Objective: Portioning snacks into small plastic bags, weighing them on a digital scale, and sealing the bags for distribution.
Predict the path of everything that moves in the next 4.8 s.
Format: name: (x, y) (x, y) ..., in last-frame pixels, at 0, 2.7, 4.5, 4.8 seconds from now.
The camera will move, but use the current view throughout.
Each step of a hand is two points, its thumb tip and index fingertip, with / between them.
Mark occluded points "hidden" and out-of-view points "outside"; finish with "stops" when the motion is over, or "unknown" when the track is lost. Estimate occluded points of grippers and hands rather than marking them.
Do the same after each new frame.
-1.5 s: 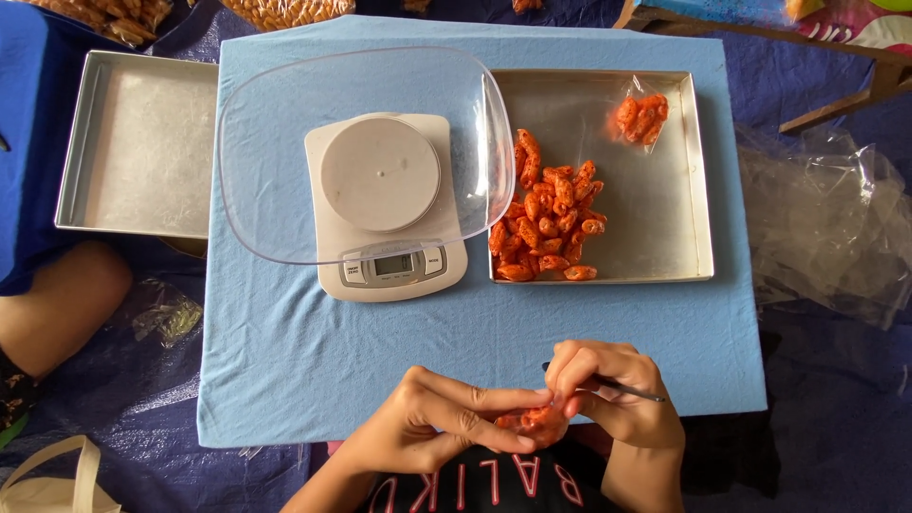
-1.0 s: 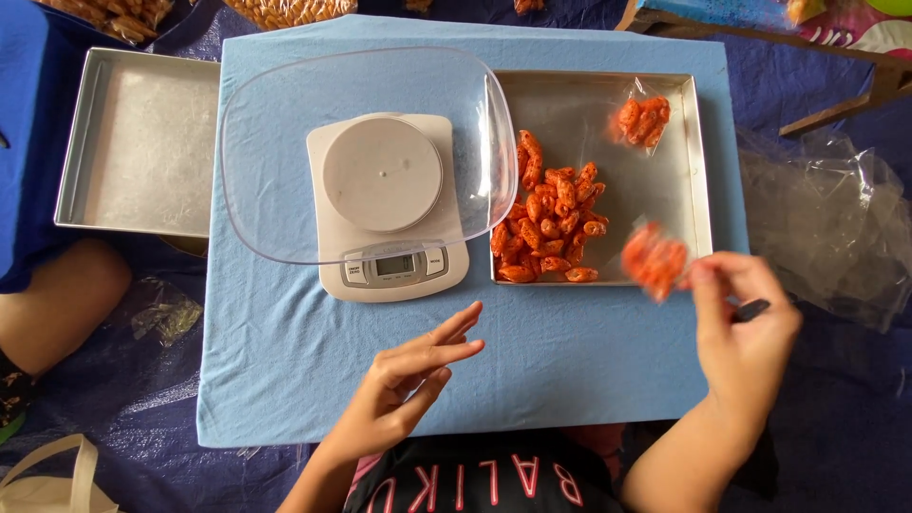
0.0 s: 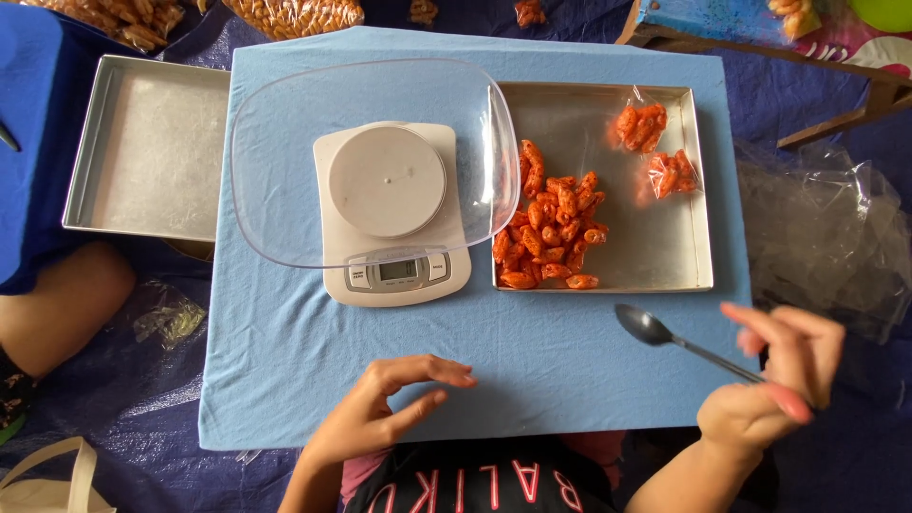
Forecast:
black plastic spoon: (705, 355) (638, 257) stops
right hand: (794, 416)/(733, 306) (705, 128)/(712, 138) (693, 125)/(710, 149) (693, 124)/(710, 144)

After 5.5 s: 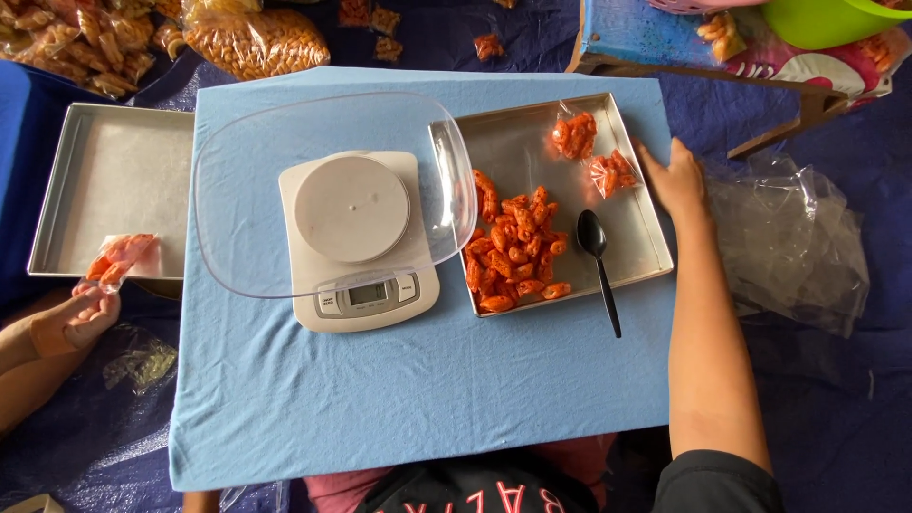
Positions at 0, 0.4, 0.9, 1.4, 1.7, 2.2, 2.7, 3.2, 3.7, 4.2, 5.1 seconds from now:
small clear bag of orange snacks: (121, 259) (121, 259) (121, 259) (140, 256) (75, 236) (334, 197) (350, 192) (350, 192) (350, 192) (354, 192) (397, 306)
left hand: (198, 483)/(204, 476) (152, 348)/(153, 351) (172, 268)/(113, 218) (137, 270)/(126, 235) (99, 237)/(96, 226) (335, 220)/(348, 171) (343, 245)/(347, 163) (341, 242)/(332, 163) (353, 241)/(317, 157) (350, 240)/(326, 166) (400, 335)/(408, 280)
right hand: (643, 141)/(662, 159) (639, 144)/(677, 136) (638, 142)/(676, 136) (638, 138)/(672, 138) (638, 140)/(668, 150) (641, 141)/(668, 151) (639, 135)/(664, 157) stops

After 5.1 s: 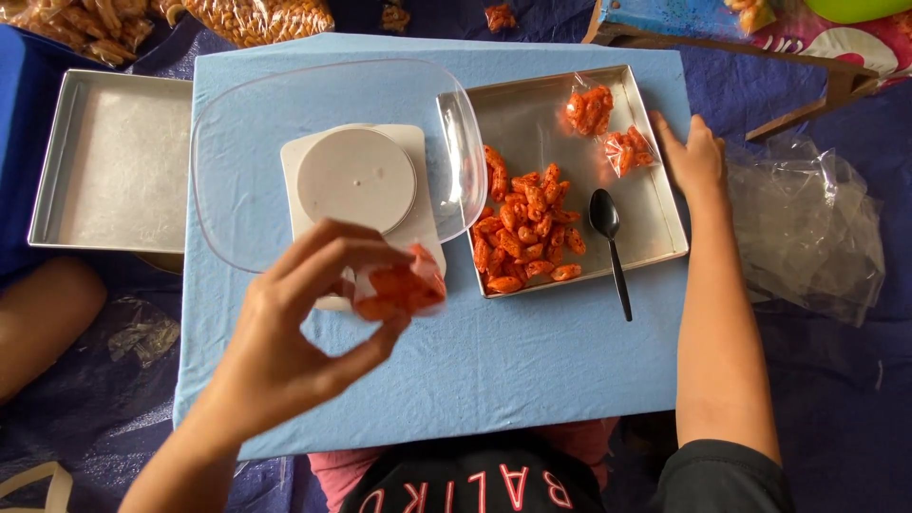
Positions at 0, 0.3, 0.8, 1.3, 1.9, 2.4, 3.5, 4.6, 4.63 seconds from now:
small clear bag of orange snacks: (400, 286) (437, 355) (444, 329) (438, 309) (463, 327) (481, 350) (491, 351) (476, 339) (476, 339)
black plastic spoon: (613, 251) (613, 251) (613, 251) (614, 252) (643, 338) (598, 344) (611, 334) (639, 359) (635, 363)
left hand: (404, 316)/(412, 259) (441, 377)/(454, 327) (436, 345)/(424, 327) (428, 322)/(436, 286) (475, 356)/(461, 301) (488, 373)/(490, 324) (491, 377)/(504, 325) (476, 363)/(486, 318) (477, 363)/(487, 318)
right hand: (655, 116)/(683, 139) (657, 114)/(687, 124) (688, 149)/(693, 149) (613, 292)/(621, 264) (722, 367)/(683, 348) (643, 330)/(618, 332) (650, 325)/(660, 315) (708, 377)/(711, 360) (702, 381)/(706, 364)

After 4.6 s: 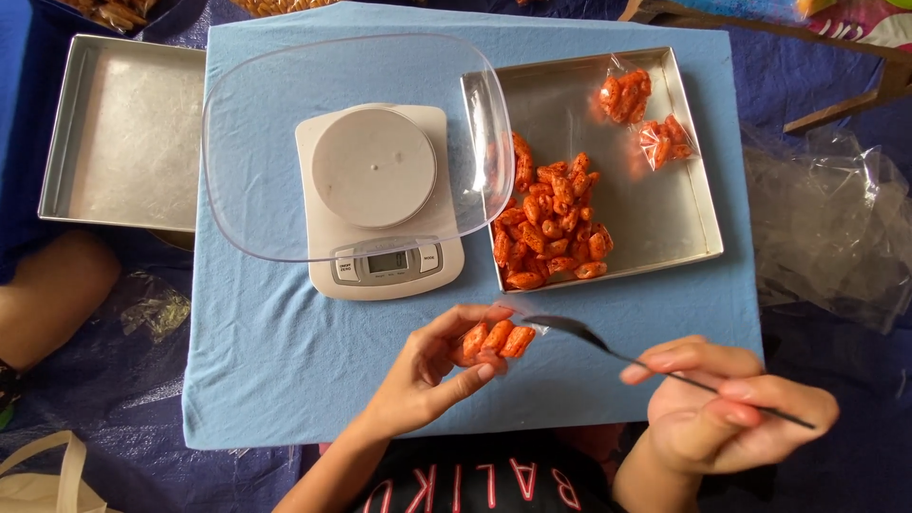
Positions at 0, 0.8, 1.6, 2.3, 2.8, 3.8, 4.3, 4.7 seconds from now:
small clear bag of orange snacks: (496, 341) (496, 327) (506, 343) (508, 355) (503, 362) (499, 350) (507, 368) (504, 354)
black plastic spoon: (658, 369) (669, 386) (647, 395) (652, 389) (605, 372) (627, 365) (589, 355) (664, 367)
left hand: (496, 365)/(508, 317) (504, 359)/(501, 303) (504, 365)/(515, 309) (518, 384)/(525, 329) (516, 373)/(525, 339) (511, 361)/(523, 315) (535, 380)/(535, 342) (529, 377)/(530, 336)
right hand: (750, 409)/(749, 385) (749, 437)/(777, 429) (706, 435)/(737, 437) (745, 406)/(754, 400) (663, 390)/(688, 382) (697, 390)/(704, 371) (642, 362)/(658, 360) (746, 412)/(735, 375)

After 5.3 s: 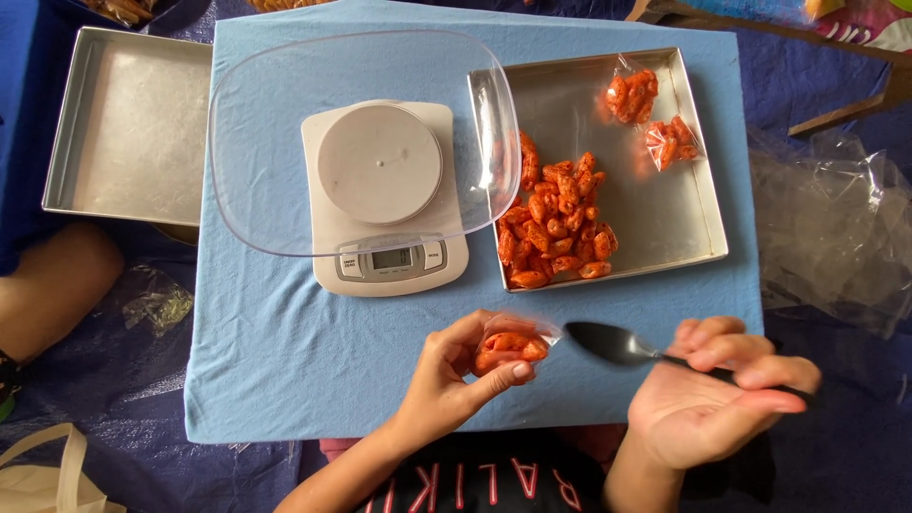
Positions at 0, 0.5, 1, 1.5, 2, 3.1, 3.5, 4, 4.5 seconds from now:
small clear bag of orange snacks: (512, 351) (515, 363) (501, 370) (507, 365) (511, 370) (513, 383) (502, 382) (490, 376) (480, 361)
black plastic spoon: (677, 362) (604, 362) (603, 364) (593, 355) hidden (615, 370) (611, 375) (781, 370) (739, 379)
left hand: (530, 368)/(537, 332) (531, 377)/(542, 359) (521, 361)/(531, 355) (522, 361)/(532, 360) (524, 391)/(530, 297) (532, 381)/(540, 351) (527, 393)/(535, 369) (507, 377)/(515, 352) (495, 367)/(501, 341)
right hand: (798, 409)/(750, 379) (527, 381)/(541, 341) (530, 356)/(540, 357) (554, 367)/(540, 333) (532, 353)/(542, 356) (532, 356)/(529, 333) (530, 361)/(530, 351) (783, 308)/(754, 300) (844, 375)/(906, 326)

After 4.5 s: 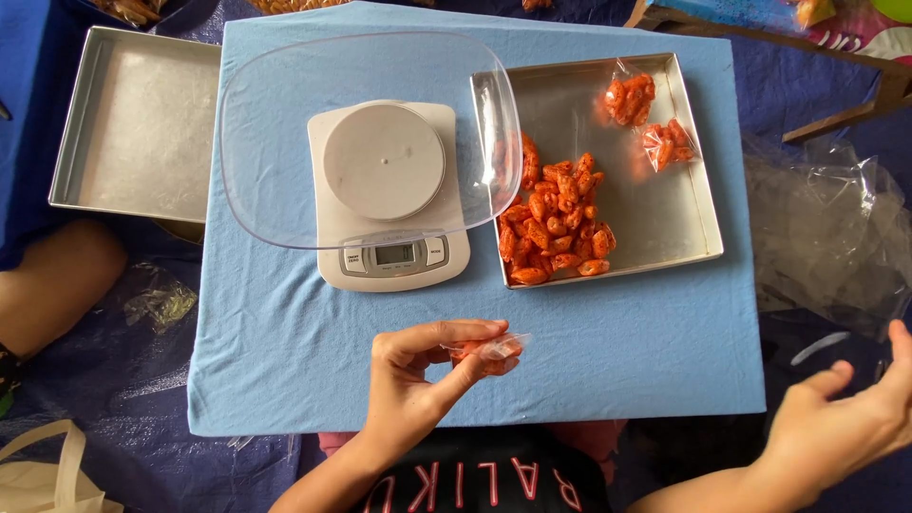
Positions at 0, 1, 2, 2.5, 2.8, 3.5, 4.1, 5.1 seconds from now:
small clear bag of orange snacks: (483, 352) (514, 404) (540, 412) (530, 388) (532, 391) (550, 414) (555, 428) (671, 192)
black plastic spoon: (734, 373) (638, 392) (648, 376) (629, 376) (626, 361) (610, 361) (624, 350) (741, 270)
left hand: (499, 357)/(504, 333) (523, 388)/(534, 362) (517, 453)/(524, 453) (533, 421)/(504, 433) (536, 419)/(508, 438) (514, 442)/(545, 452) (506, 415)/(537, 344) (464, 362)/(486, 306)
right hand: (836, 374)/(894, 325) (546, 380)/(551, 372) (566, 393)/(554, 404) (568, 425)/(553, 398) (544, 412)/(604, 375) (579, 413)/(564, 391) (576, 392)/(567, 379) (727, 229)/(701, 205)

